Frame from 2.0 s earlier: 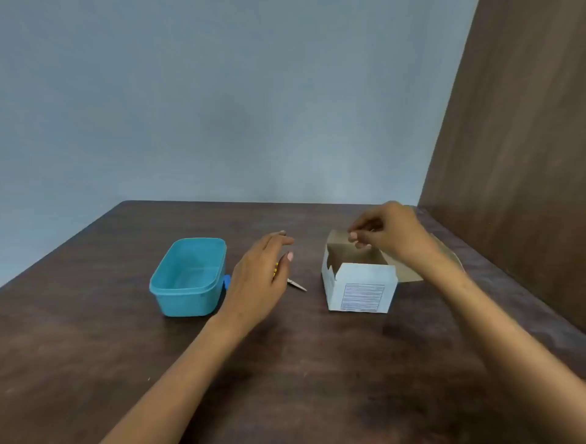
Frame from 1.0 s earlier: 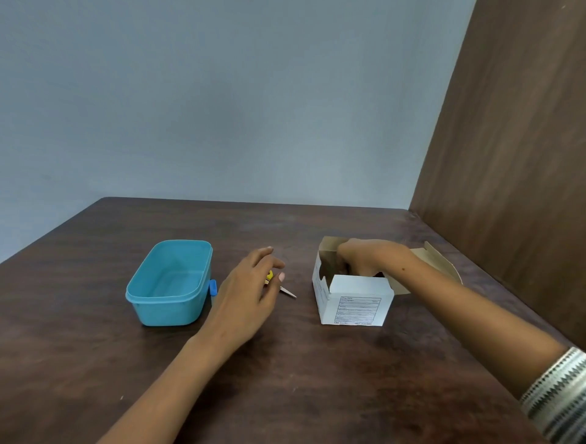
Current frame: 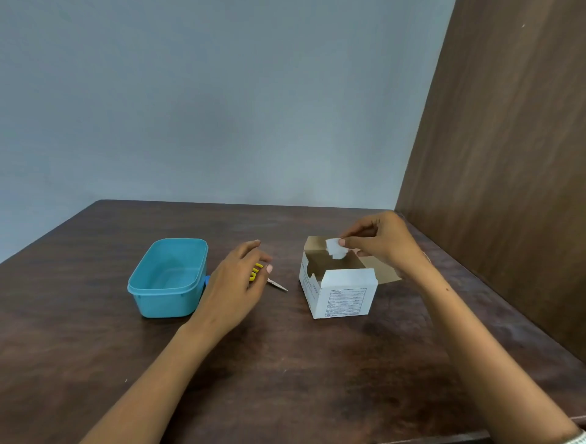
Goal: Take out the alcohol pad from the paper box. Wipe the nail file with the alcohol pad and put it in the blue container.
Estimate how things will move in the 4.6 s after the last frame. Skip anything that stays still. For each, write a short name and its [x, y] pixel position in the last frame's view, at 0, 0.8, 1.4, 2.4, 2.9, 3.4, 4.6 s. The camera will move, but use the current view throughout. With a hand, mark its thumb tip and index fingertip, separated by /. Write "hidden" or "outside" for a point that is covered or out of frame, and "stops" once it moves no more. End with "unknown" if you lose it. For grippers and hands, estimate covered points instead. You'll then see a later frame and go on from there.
white alcohol pad: [337, 248] [344, 240] [266, 254] [255, 284] [255, 285] [254, 286] [247, 265]
nail file with blue handle: [207, 281] [207, 281] [207, 281] [207, 281] [207, 281] [219, 313] [238, 281]
left hand: [268, 265]/[271, 260] [267, 266]/[270, 266] [231, 302]/[235, 280] [203, 306]/[202, 276] [211, 312]/[233, 290] [211, 300]/[228, 291] [237, 283]/[236, 276]
right hand: [341, 241]/[341, 237] [347, 233]/[347, 236] [272, 253]/[271, 251] [260, 279]/[260, 278] [260, 282]/[259, 277] [262, 282]/[259, 280] [250, 271]/[250, 270]

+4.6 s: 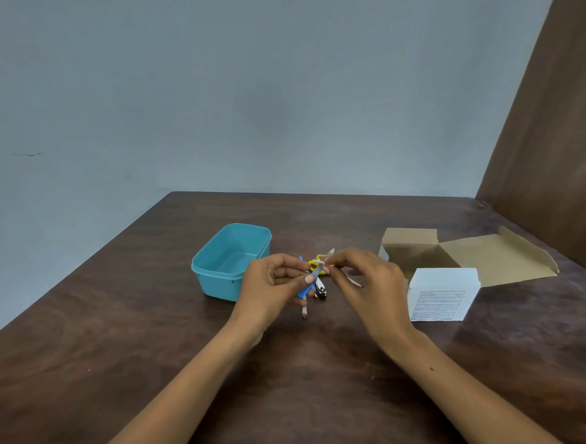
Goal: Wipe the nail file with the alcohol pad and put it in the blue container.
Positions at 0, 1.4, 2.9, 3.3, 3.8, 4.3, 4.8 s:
white alcohol pad: [324, 259] [311, 272] [319, 268] [319, 268] [312, 272] [311, 271] [319, 274]
nail file with blue handle: [314, 276] [316, 270] [321, 268] [322, 267] [323, 263] [322, 264] [320, 276]
left hand: [313, 277]/[311, 269] [318, 281]/[310, 265] [318, 280]/[314, 268] [319, 279]/[314, 266] [314, 277]/[312, 266] [319, 278]/[312, 257] [300, 255]/[322, 266]
right hand: [328, 265]/[328, 264] [322, 279]/[319, 275] [329, 272]/[325, 270] [328, 272]/[326, 271] [326, 277]/[321, 275] [327, 277]/[319, 277] [321, 277]/[328, 275]

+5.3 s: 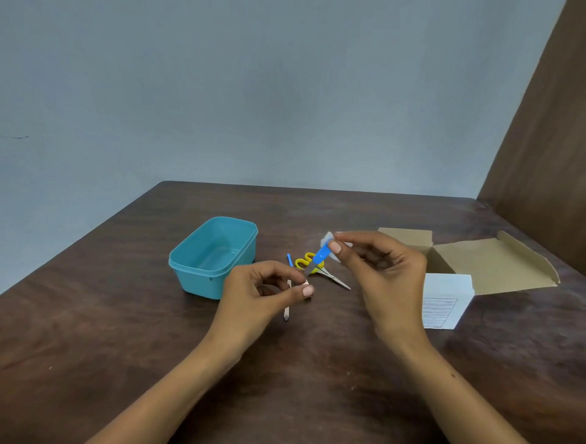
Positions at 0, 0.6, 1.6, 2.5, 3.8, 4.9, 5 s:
white alcohol pad: [331, 243] [329, 249] [323, 254] [324, 254] [318, 298] [318, 262] [314, 262]
nail file with blue handle: [314, 264] [312, 269] [311, 273] [310, 271] [301, 284] [312, 269] [311, 270]
left hand: [313, 290]/[307, 280] [304, 282]/[311, 285] [305, 287]/[312, 286] [304, 286]/[310, 285] [304, 283]/[305, 280] [304, 277]/[304, 263] [304, 277]/[303, 263]
right hand: [334, 244]/[338, 235] [337, 252]/[332, 242] [332, 256]/[325, 247] [329, 259]/[325, 251] [311, 294]/[310, 284] [326, 264]/[322, 255] [320, 265]/[316, 257]

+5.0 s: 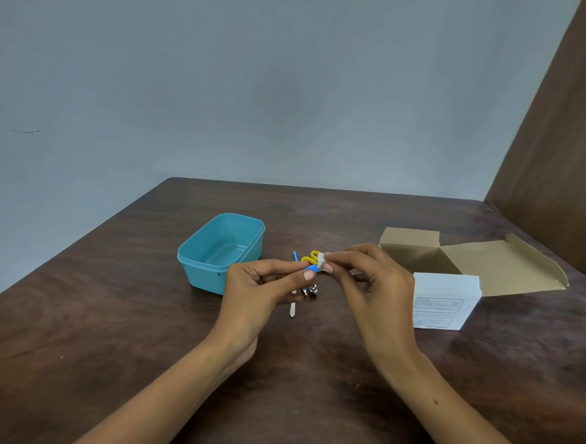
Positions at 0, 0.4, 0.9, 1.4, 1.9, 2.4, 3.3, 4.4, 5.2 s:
white alcohol pad: [321, 260] [328, 255] [328, 252] [328, 251] [327, 253] [342, 240] [333, 247] [338, 249] [314, 266]
nail file with blue handle: [319, 267] [317, 267] [313, 265] [314, 264] [316, 264] [313, 256] [313, 257] [321, 268] [315, 265]
left hand: [312, 275]/[311, 261] [309, 272]/[310, 264] [307, 270]/[308, 262] [307, 268]/[309, 260] [311, 271]/[314, 261] [302, 264]/[304, 256] [305, 267]/[310, 267] [311, 278]/[317, 281] [307, 271]/[313, 277]
right hand: [327, 263]/[324, 255] [333, 257]/[331, 254] [335, 258]/[334, 254] [335, 255]/[334, 253] [333, 257]/[333, 253] [349, 243]/[347, 241] [340, 247]/[339, 247] [345, 251]/[343, 250] [320, 262]/[317, 262]

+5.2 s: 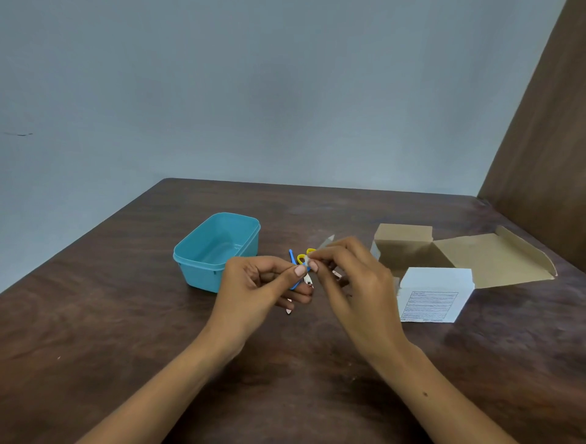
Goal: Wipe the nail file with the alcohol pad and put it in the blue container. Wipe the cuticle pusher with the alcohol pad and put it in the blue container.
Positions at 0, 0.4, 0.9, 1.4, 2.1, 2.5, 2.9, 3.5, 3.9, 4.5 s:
white alcohol pad: [309, 263] [331, 246] [343, 238] [287, 262] [315, 252] [320, 253] [319, 255] [327, 248] [322, 248] [321, 251]
nail file with blue handle: [309, 262] [318, 265] [310, 253] [223, 212] hidden hidden hidden hidden hidden hidden
metal cuticle pusher: [289, 302] [289, 302] [289, 302] [289, 302] [289, 302] [294, 286] [294, 297] [306, 258] [312, 256] [315, 265]
left hand: [302, 268]/[308, 274] [306, 275]/[315, 278] [297, 266]/[304, 264] [220, 215]/[218, 216] [257, 238]/[258, 233] [308, 294]/[290, 284] [283, 285]/[274, 291] [290, 266]/[297, 262] [303, 279]/[306, 263] [304, 281]/[287, 262]
right hand: [315, 259]/[312, 258] [337, 246]/[335, 247] [352, 238]/[349, 240] [292, 263]/[291, 262] [319, 251]/[317, 253] [324, 251]/[322, 251] [323, 252]/[321, 253] [325, 253]/[323, 243] [331, 250]/[325, 247] [330, 261]/[321, 252]

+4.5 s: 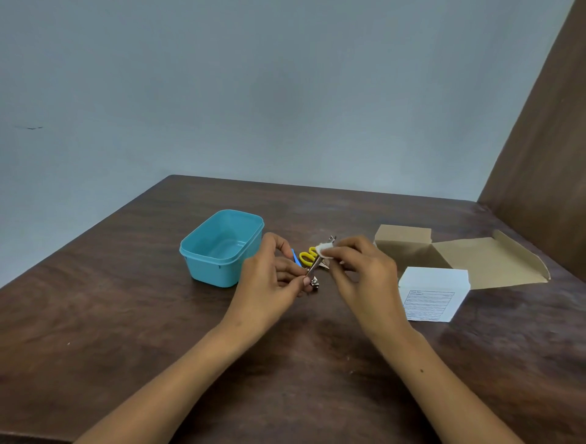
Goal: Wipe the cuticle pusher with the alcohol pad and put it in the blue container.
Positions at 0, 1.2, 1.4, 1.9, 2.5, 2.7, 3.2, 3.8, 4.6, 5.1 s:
white alcohol pad: [323, 249] [312, 268] [313, 265] [325, 245] [316, 257] [334, 243] [320, 254] [315, 260] [313, 270] [316, 261]
metal cuticle pusher: [319, 259] [308, 269] [308, 266] [321, 258] [318, 258] [323, 266] [319, 262] [318, 258] [305, 252] [309, 252]
left hand: [306, 277]/[290, 259] [308, 267]/[291, 259] [313, 269]/[287, 245] [318, 273]/[318, 261] [313, 270]/[317, 258] [315, 276]/[319, 268] [312, 275]/[316, 262] [311, 269]/[318, 253] [290, 244]/[295, 233] [291, 243]/[296, 235]
right hand: [331, 259]/[323, 250] [314, 271]/[313, 265] [314, 266]/[314, 264] [325, 248]/[323, 246] [315, 256]/[314, 253] [334, 242]/[332, 243] [323, 251]/[319, 252] [312, 258]/[316, 256] [313, 265]/[315, 264] [316, 261]/[315, 260]

